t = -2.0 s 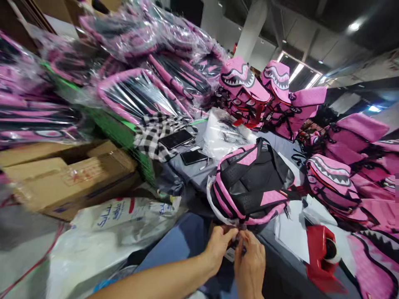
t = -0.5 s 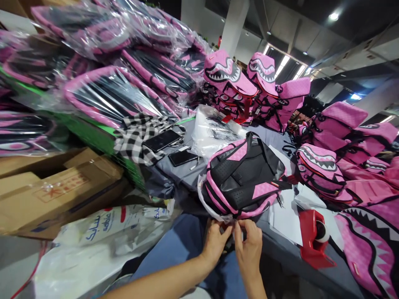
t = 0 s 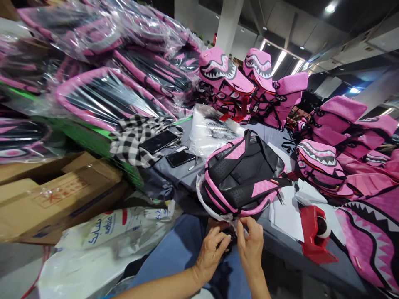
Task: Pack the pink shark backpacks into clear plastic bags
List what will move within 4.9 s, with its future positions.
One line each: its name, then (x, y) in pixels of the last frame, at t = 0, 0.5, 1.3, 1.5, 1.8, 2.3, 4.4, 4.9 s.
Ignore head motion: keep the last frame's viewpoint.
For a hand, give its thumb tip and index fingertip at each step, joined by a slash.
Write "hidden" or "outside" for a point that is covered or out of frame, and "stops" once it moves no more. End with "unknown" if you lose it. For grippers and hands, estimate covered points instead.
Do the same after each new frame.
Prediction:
pink shark backpack with black back panel: (240, 174) (240, 174) (240, 174) (240, 174) (240, 174) (240, 174) (249, 172) (246, 171)
left hand: (231, 234)/(230, 244) (240, 226)/(239, 219) (242, 227)/(235, 220) (242, 227)/(235, 221) (242, 227)/(236, 221) (244, 227)/(238, 223) (247, 143)/(244, 137) (229, 133)/(227, 136)
right hand: (241, 221)/(237, 225) (241, 221)/(237, 225) (336, 247)/(333, 256) (330, 243)/(328, 252) (337, 255)/(338, 264) (253, 230)/(255, 238) unknown

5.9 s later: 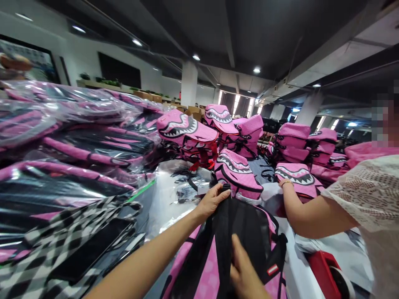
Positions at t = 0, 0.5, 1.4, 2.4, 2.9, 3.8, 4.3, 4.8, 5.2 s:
pink shark backpack with black back panel: (231, 249) (239, 256) (227, 249) (236, 269) (236, 262) (237, 242) (230, 269) (231, 276) (232, 269)
left hand: (231, 189)/(227, 193) (245, 212)/(249, 206) (271, 226)/(269, 201) (289, 244)/(286, 241) (284, 224)/(285, 229) (239, 218)/(233, 196) (226, 231)/(229, 215) (229, 225)/(227, 217) (245, 239)/(233, 211)
right hand: (220, 259)/(216, 254) (286, 226)/(286, 238) (287, 242)/(295, 244) (296, 234)/(291, 233) (297, 229)/(296, 223) (250, 219)/(256, 209) (251, 235)/(253, 221) (244, 222)/(246, 219) (245, 221)/(247, 217)

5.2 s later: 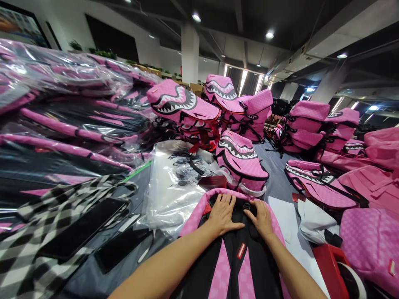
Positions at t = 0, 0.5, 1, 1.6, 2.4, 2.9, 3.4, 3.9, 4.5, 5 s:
pink shark backpack with black back panel: (231, 253) (233, 244) (231, 247) (232, 246) (236, 244) (233, 239) (234, 241) (234, 248) (239, 253) (239, 252)
pink shark-mouth backpack: (241, 163) (241, 163) (241, 163) (241, 163) (241, 163) (244, 156) (252, 159) stops
left hand: (245, 226)/(234, 196) (238, 229)/(233, 202) (227, 202)/(223, 197) (224, 203)/(223, 195) (225, 198)/(229, 194) (223, 194)/(226, 189) (230, 198)/(231, 190) (233, 202)/(233, 194) (231, 226)/(233, 216) (236, 276)/(240, 277)
right hand: (246, 207)/(249, 203) (256, 210)/(257, 204) (258, 214)/(252, 204) (248, 206)/(243, 195) (239, 204)/(235, 195) (246, 179)/(243, 175) (255, 205)/(256, 198) (259, 212)/(257, 202) (251, 226)/(259, 229) (249, 240)/(253, 241)

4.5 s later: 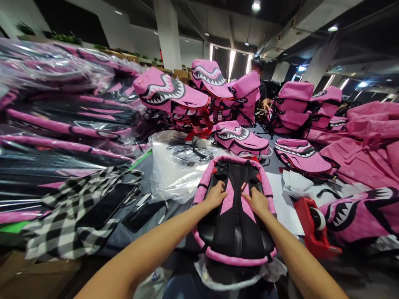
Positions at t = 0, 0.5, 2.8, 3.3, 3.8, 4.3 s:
pink shark backpack with black back panel: (236, 212) (235, 211) (226, 191) (232, 212) stops
clear plastic bag: hidden hidden (188, 162) (179, 170) (175, 187) (173, 206)
left hand: (228, 194)/(229, 186) (235, 227)/(237, 227) (240, 203)/(237, 191) (209, 184)/(208, 178) (192, 209)/(190, 212) (162, 239)/(158, 260)
right hand: (244, 193)/(251, 195) (242, 202)/(246, 203) (211, 126)/(215, 133) (197, 171)/(205, 172) (188, 181)/(190, 181) (191, 191)/(200, 196)

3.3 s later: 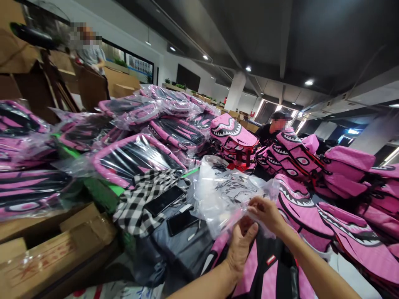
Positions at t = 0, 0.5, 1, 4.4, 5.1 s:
pink shark backpack with black back panel: (262, 266) (262, 266) (262, 266) (228, 297) (239, 263)
clear plastic bag: (231, 199) (226, 213) (218, 229) (232, 262) (239, 255)
left hand: (255, 226)/(249, 218) (234, 245)/(227, 247) (204, 262)/(189, 284) (174, 257)/(185, 241) unknown
right hand: (246, 208)/(249, 210) (242, 215)/(240, 214) (237, 225)/(239, 233) unknown

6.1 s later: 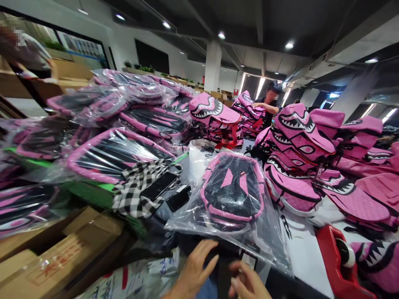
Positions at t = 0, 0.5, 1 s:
left hand: (214, 259)/(217, 250) (219, 222)/(226, 206) (227, 242)/(235, 228)
right hand: (237, 270)/(235, 262) (234, 225)/(239, 209) (259, 247)/(262, 230)

